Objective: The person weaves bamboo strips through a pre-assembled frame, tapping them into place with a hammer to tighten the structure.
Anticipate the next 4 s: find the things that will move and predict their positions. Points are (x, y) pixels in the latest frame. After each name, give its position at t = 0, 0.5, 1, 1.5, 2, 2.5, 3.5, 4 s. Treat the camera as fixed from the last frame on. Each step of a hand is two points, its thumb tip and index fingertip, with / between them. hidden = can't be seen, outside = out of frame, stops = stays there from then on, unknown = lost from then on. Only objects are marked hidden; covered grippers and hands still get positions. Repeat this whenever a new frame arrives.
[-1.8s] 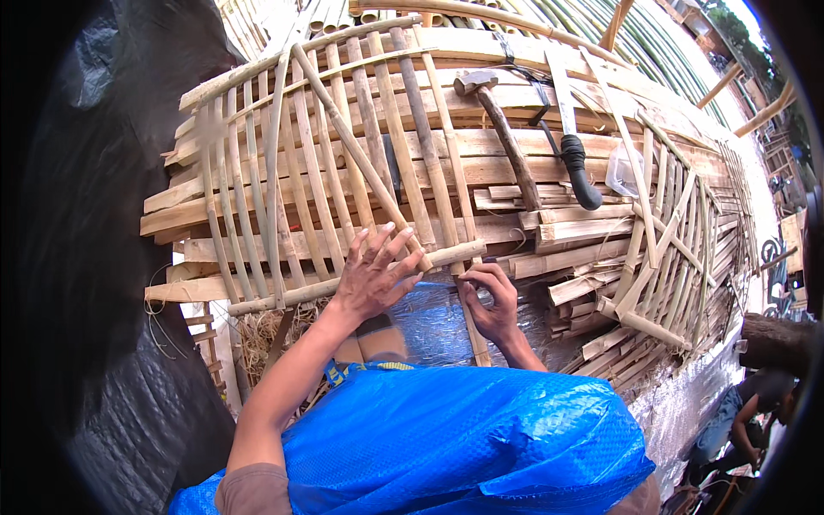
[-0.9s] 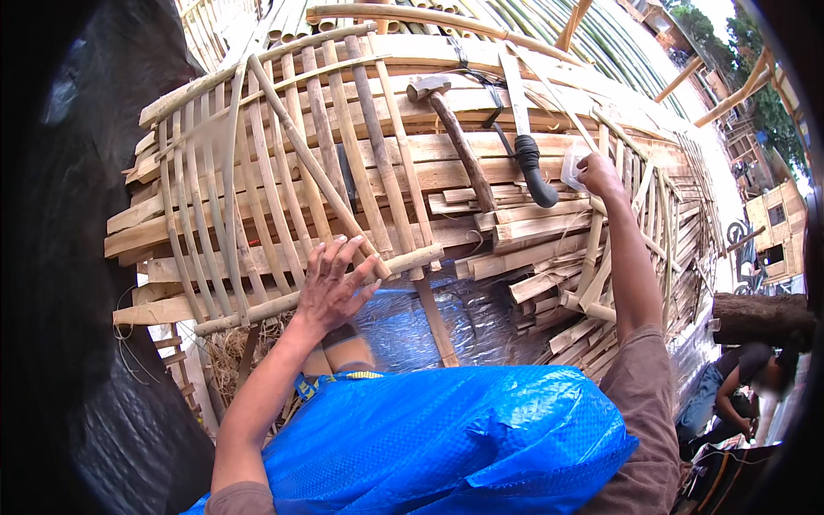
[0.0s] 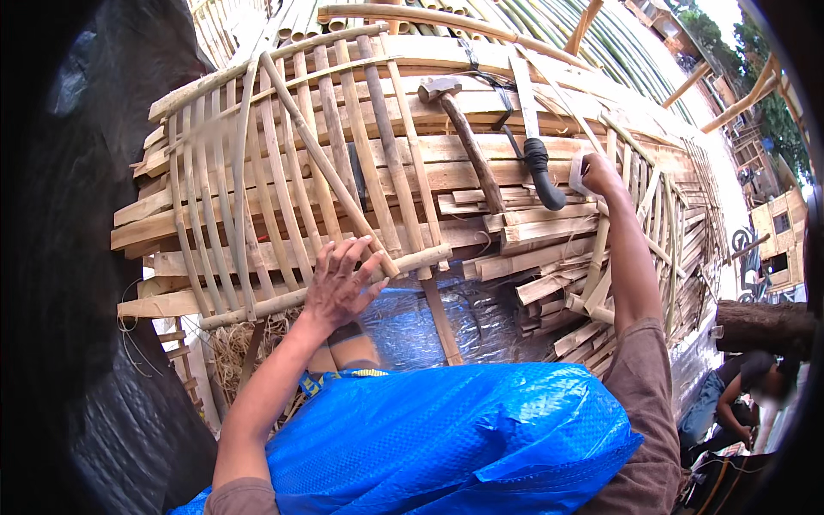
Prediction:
hammer with dark wooden handle: (463, 131) (463, 131) (463, 131) (463, 131) (463, 131) (463, 131) (472, 128) (458, 223)
small metal nail: hidden hidden hidden (528, 186) (425, 252) (392, 240) (391, 258) (390, 263)
left hand: (381, 283)/(381, 253) (381, 283)/(380, 254) (381, 283)/(381, 254) (384, 256)/(377, 227) (421, 271)/(418, 237) (382, 240)/(388, 226) (392, 263)/(387, 257) (389, 266)/(387, 259)
right hand: (588, 176)/(584, 168) (589, 178)/(586, 170) (590, 157)/(594, 152) (534, 189)/(540, 174) (434, 251)/(442, 236) (449, 250)/(450, 252) (486, 166)/(495, 150) (459, 285)/(461, 281)

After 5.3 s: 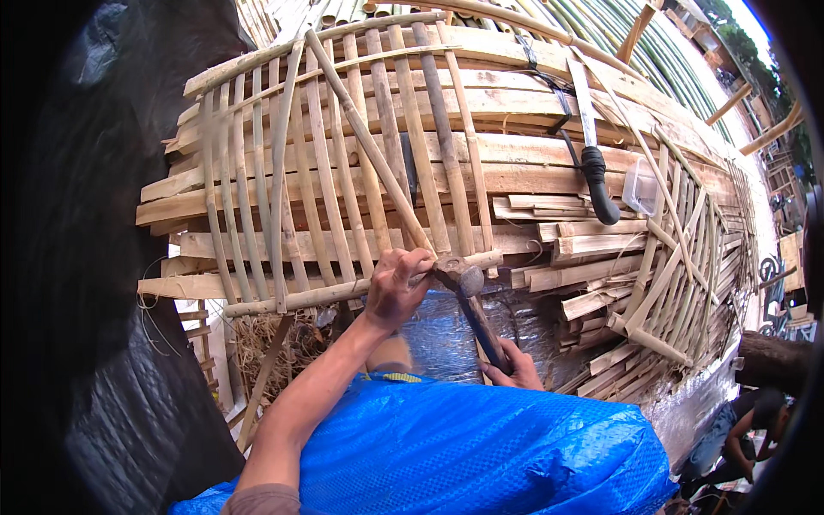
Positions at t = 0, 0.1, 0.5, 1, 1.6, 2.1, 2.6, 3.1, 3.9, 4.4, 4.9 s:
hammer with dark wooden handle: (475, 312) (476, 311) (479, 314) (480, 314) (480, 317) (484, 315) (483, 316) (483, 316) (475, 319) (489, 322) (476, 319)

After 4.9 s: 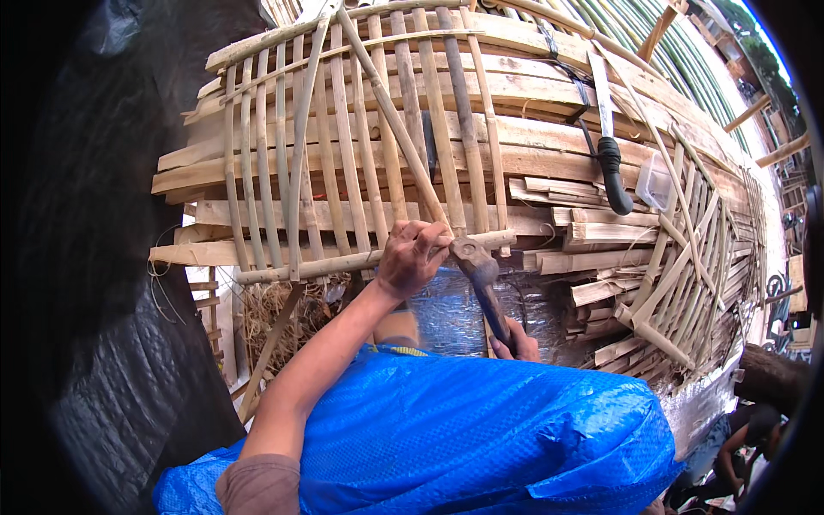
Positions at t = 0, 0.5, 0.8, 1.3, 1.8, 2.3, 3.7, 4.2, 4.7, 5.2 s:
hammer with dark wooden handle: (487, 296) (484, 292) (498, 299) (508, 298) (491, 297) (490, 299) (486, 295) (498, 305) (487, 295) (508, 294)
round bamboo stick: (397, 125) (398, 121) (402, 123) (403, 122) (402, 122) (400, 126) (406, 136) stops
left hand: (449, 248)/(446, 225) (448, 249)/(447, 227) (452, 250)/(451, 233) (449, 254)/(453, 249) (444, 249)/(446, 245) (446, 249)/(448, 245) (445, 250)/(447, 245) (444, 248)/(447, 245) (449, 247)/(448, 243) (458, 251)/(456, 236)

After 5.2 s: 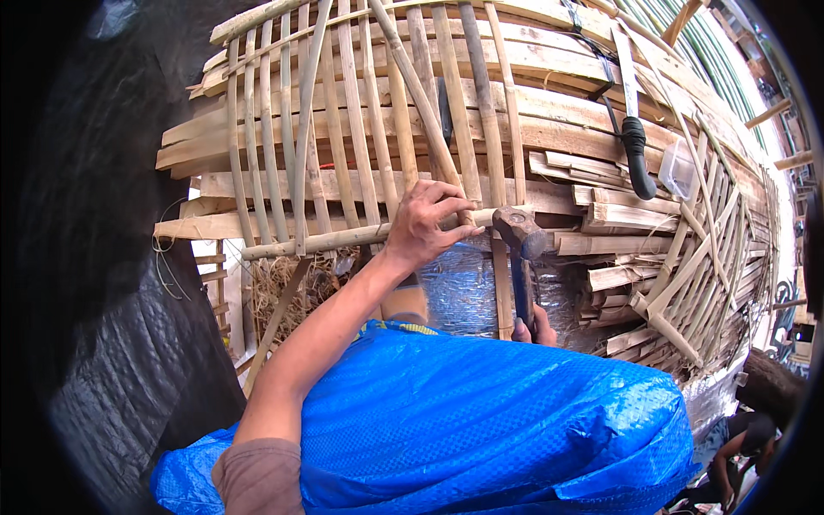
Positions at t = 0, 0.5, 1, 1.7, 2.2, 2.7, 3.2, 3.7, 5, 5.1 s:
hammer with dark wooden handle: (521, 273) (495, 272) (520, 275) (523, 273) (533, 280) (529, 278) (532, 276) (532, 272) (526, 275) (525, 272)
slatted bamboo frame: (367, 118) (367, 118) (367, 118) (367, 118) (367, 117) (362, 102) (347, 71) (347, 67) (351, 75) (351, 75)
round bamboo stick: (422, 104) (423, 106) (432, 108) (427, 105) (429, 107) (420, 90) (418, 63) (406, 61) (419, 60) (417, 60)
left hand: (471, 226)/(469, 209) (462, 222)/(461, 216) (464, 222)/(463, 216) (467, 223)/(464, 218) (421, 250)/(437, 209) (391, 236)/(413, 211) (384, 189)/(402, 175) (388, 208)/(388, 171) (452, 190)/(447, 139) (451, 191)/(446, 141)
right hand: (514, 321)/(523, 301) (500, 319)/(506, 297) (514, 321)/(522, 297) (514, 320)/(519, 303) (521, 328)/(523, 322) (518, 327)/(522, 318) (518, 322)/(521, 316) (519, 320)/(522, 314) stops

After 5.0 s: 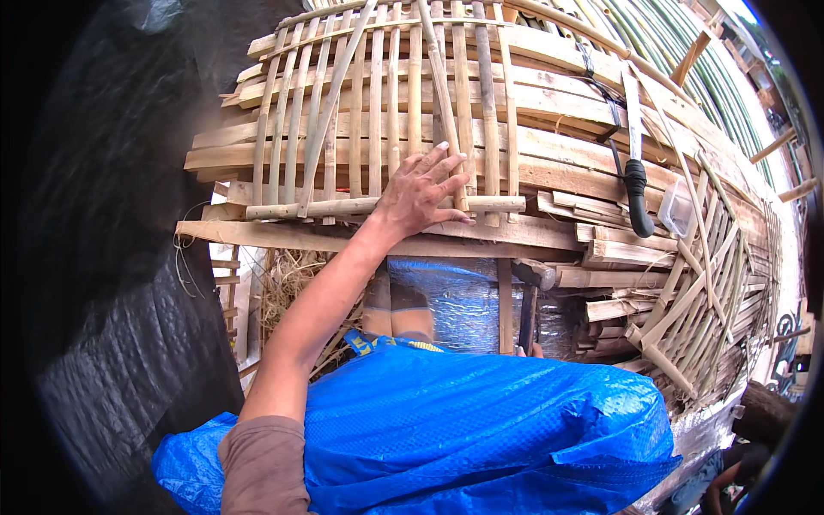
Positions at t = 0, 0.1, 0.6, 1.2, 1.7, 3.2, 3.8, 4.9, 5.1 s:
hammer with dark wooden handle: (529, 306) (528, 303) (526, 306) (523, 306) (521, 307) (520, 305) (521, 249) (521, 214) (513, 235)
round bamboo stick: (444, 98) (442, 98) (430, 102) (433, 102) (434, 106) (433, 110) (439, 114) (442, 123) (440, 123)
right hand: (523, 349)/(530, 340) (520, 347)/(527, 339) (512, 346)/(519, 337) (514, 350)/(521, 342) (509, 350)/(516, 342) (508, 350)/(515, 342) (515, 310)/(525, 289) (539, 281)/(545, 256) (535, 294)/(540, 271)

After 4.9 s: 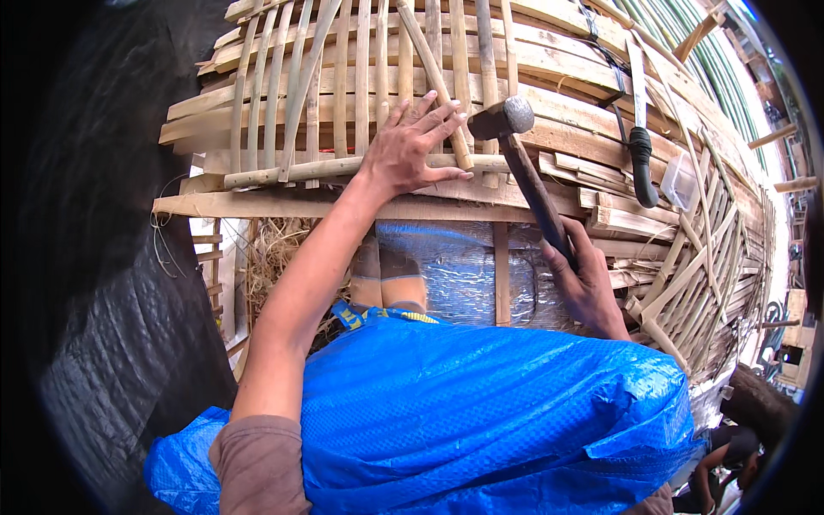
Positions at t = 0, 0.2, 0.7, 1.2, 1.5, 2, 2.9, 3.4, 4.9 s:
hammer with dark wooden handle: (525, 174) (515, 196) (516, 200) (518, 203) (522, 200) (512, 193) (548, 100) (548, 100) (555, 91)
right hand: (544, 247)/(549, 221) (537, 261)/(542, 236) (532, 265)/(539, 242) (531, 267)/(538, 244) (533, 266)/(540, 244) (524, 255)/(533, 232) (462, 162)/(471, 138) (467, 149)/(465, 142) (567, 140)/(578, 122)

